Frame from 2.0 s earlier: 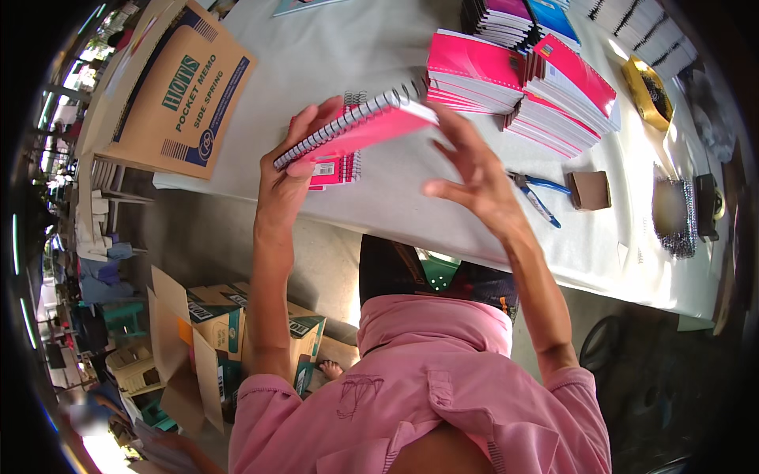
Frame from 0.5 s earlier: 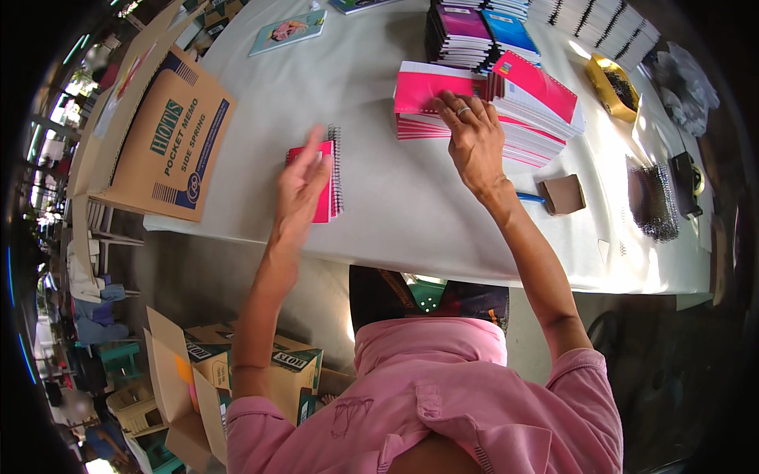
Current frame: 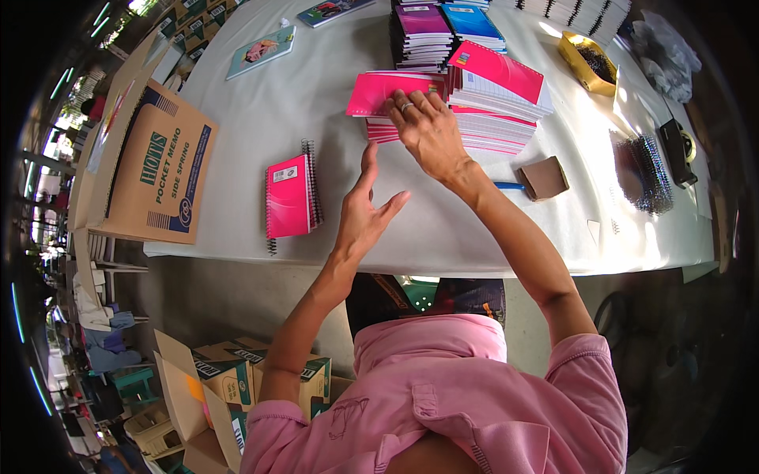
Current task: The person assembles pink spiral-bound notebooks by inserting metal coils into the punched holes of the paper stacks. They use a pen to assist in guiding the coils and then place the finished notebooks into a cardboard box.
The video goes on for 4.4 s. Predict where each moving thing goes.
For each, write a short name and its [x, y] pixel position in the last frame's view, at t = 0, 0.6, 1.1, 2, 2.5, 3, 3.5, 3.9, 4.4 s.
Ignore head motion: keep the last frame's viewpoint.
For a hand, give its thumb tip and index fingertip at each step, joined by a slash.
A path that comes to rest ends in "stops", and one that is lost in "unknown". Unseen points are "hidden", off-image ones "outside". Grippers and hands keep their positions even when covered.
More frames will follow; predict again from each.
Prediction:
pink punched notebook: [391, 95] [378, 108] [379, 95] [377, 86] [376, 84] [374, 84] [375, 83] [377, 70] [374, 72]
left hand: [408, 195]/[373, 146] [434, 183]/[371, 119] [383, 180]/[339, 143] [353, 119]/[350, 98] [329, 127]/[348, 97] [326, 132]/[349, 93] [339, 140]/[355, 99] [347, 141]/[352, 103] [354, 145]/[353, 104]
right hand: [410, 125]/[395, 104] [386, 125]/[391, 121] [400, 117]/[385, 106] [387, 102]/[386, 84] [386, 103]/[387, 88] [388, 100]/[388, 85] [389, 94]/[382, 80] [393, 89]/[369, 88] [397, 110]/[379, 87]

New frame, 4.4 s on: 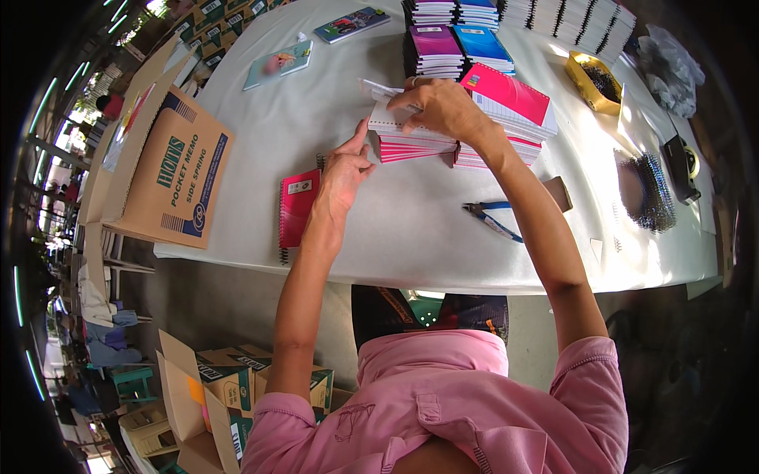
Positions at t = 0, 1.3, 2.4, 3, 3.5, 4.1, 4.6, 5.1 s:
pink punched notebook: [389, 94] [394, 89] [388, 92] [403, 81] [403, 60] [430, 229] [433, 223] [437, 233]
left hand: [368, 162]/[368, 122] [379, 166]/[371, 120] [344, 152]/[374, 114] [368, 157]/[377, 113] [433, 123]/[396, 70] [417, 235]/[411, 187] [421, 225]/[373, 169] [414, 243]/[409, 194]
right hand: [409, 130]/[392, 107] [414, 128]/[394, 101] [406, 129]/[392, 104] [416, 106]/[398, 92] [418, 69]/[437, 16] [447, 225]/[460, 212] [436, 235]/[445, 219] [436, 242]/[439, 227]

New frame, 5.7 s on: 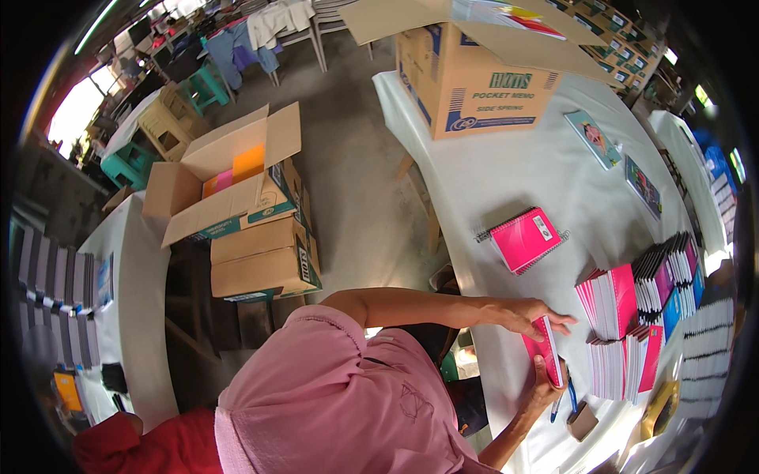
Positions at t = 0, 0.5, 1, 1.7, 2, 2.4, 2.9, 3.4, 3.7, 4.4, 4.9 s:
pink punched notebook: [544, 350] [557, 362] [550, 366] [544, 364] [545, 364] [546, 353] [547, 354] [549, 354] [551, 358] [544, 357] [546, 351]
small brown pad: [582, 422] [582, 422] [582, 422] [582, 422] [582, 422] [582, 422] [582, 422] [582, 422] [582, 422] [580, 400] [577, 376]
metal spiral coil: hidden hidden hidden hidden hidden [574, 400] [569, 394] [568, 391] [566, 395] [565, 410] [561, 390]
left hand: [539, 345]/[581, 323] [554, 376]/[590, 349] [545, 376]/[557, 354] [541, 369]/[565, 351] [546, 371]/[576, 352] [549, 360]/[573, 348] [550, 361]/[576, 351] [553, 359]/[579, 350] [552, 370]/[580, 358] [537, 363]/[578, 347] [541, 360]/[582, 339]
right hand: [543, 359]/[548, 356] [550, 365]/[551, 358] [594, 468]/outside outside [610, 472]/[615, 465] [572, 394]/[581, 383] [570, 398]/[574, 385] [565, 390]/[569, 386] [559, 390]/[572, 385] [573, 416]/[578, 390] [573, 386]/[568, 368]

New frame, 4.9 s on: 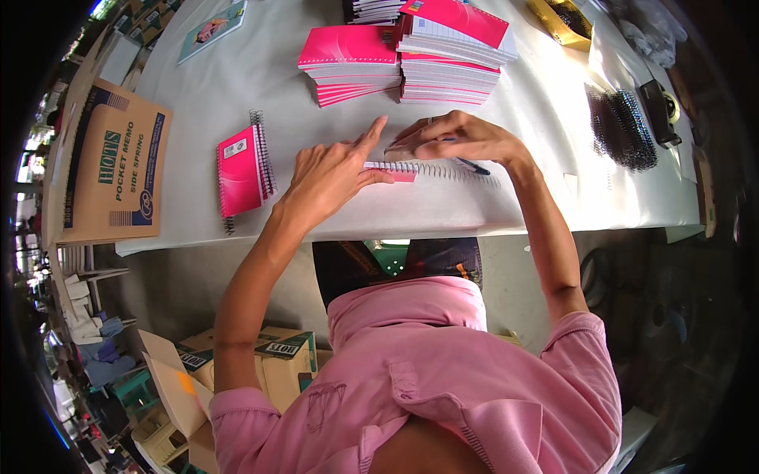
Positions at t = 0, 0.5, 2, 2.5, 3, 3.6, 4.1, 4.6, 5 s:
pink punched notebook: [374, 174] [368, 165] [341, 129] [357, 131] [353, 130] [231, 164] [229, 173] stops
pink punched notebook: [347, 46] [347, 46] [347, 46] [347, 46] [347, 46] [347, 46] [332, 72] [381, 173] [387, 173]
blue-handled pliers: [472, 165] [472, 165] [472, 165] [383, 181] [372, 182] [465, 146] stops
small brown pad: [409, 150] [395, 129] [540, 139] stops
metal spiral coil: [432, 169] [412, 157] [346, 125] [362, 129] [357, 130] [239, 147] [246, 159] stops
left hand: [385, 182]/[379, 118] [374, 166]/[362, 102] [348, 150]/[346, 110] [349, 166]/[346, 117] [346, 170]/[342, 118] [268, 172]/[244, 124] [394, 150]/[332, 86] [360, 189]/[352, 144] [386, 173]/[400, 123]
right hand: [427, 156]/[409, 148] [409, 130]/[395, 134] [485, 150]/[490, 121] [383, 195]/[374, 165] [376, 198]/[370, 173] [385, 107]/[385, 90] [349, 106]/[351, 89] [394, 179]/[403, 163] [450, 154]/[456, 124]

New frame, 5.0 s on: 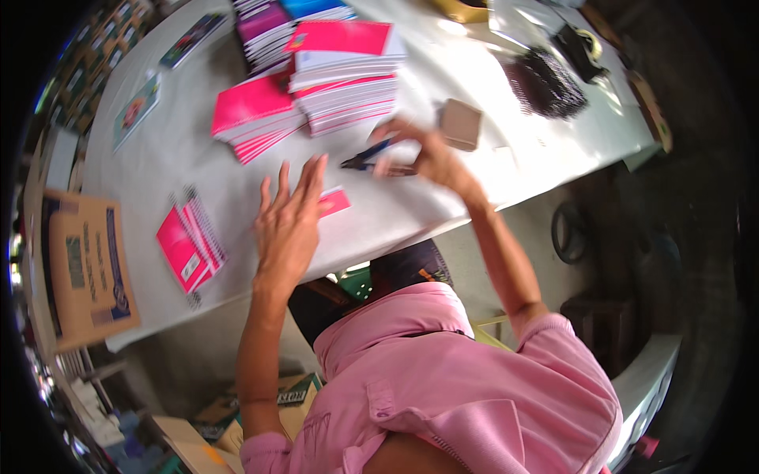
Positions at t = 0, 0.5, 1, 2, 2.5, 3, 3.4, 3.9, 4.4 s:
pink punched notebook: [323, 206] [336, 211] [333, 206] [331, 203] [317, 233] [309, 225] [311, 213] stops
small brown pad: [460, 124] [460, 124] [460, 124] [460, 124] [468, 126] [352, 187] [342, 172] [324, 175] [314, 170]
metal spiral coil: hidden hidden [392, 172] [384, 178] [406, 210] [376, 203] [368, 197] [350, 187] [333, 196]
left hand: [323, 206]/[321, 156] [336, 215]/[343, 171] [337, 205]/[340, 157] [345, 198]/[342, 156] [367, 243]/[371, 190] [336, 224]/[321, 166] [320, 216]/[301, 160] [317, 205]/[278, 139] [312, 202]/[239, 162]
right hand: [380, 169]/[378, 138] [524, 67]/[527, 66] [369, 188]/[357, 175] [368, 194]/[362, 173] [474, 158]/[466, 127] [363, 189]/[351, 183] [357, 173]/[343, 172] [340, 163]/[335, 163] [325, 162]/[327, 163]

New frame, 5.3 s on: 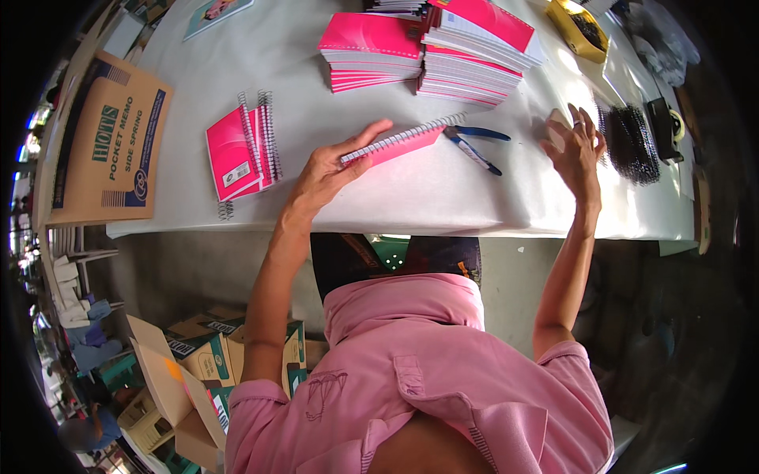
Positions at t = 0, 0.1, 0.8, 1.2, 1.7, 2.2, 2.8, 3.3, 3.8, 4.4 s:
pink punched notebook: [397, 143] [391, 139] [378, 122] [296, 115] [207, 146] [238, 145] stops
pink punched notebook: [370, 34] [370, 34] [370, 34] [370, 34] [370, 34] [371, 32] [359, 35] [403, 135] [402, 172] [389, 158]
blue-handled pliers: [474, 142] [474, 142] [396, 179] [424, 149] [458, 126] stops
small brown pad: [557, 130] [557, 132] [551, 146] stops
metal spiral coil: [401, 137] [395, 127] [383, 120] [303, 108] [184, 165] [219, 164] stops
left hand: [375, 159]/[383, 123] [370, 156]/[379, 124] [357, 166]/[361, 109] [303, 147]/[276, 101] [163, 134]/[172, 125] [230, 131]/[197, 104] [353, 138]/[337, 85] [386, 161]/[382, 109] [414, 178]/[381, 92] [469, 172]/[438, 154]
right hand: [547, 141]/[553, 123] [504, 145]/[511, 120] [392, 195]/[388, 159] [414, 166]/[412, 145] [245, 151]/[219, 138] [387, 56]/[375, 32] [380, 48]/[377, 44] [430, 129]/[444, 86] [405, 179]/[414, 163] [493, 130]/[490, 109]

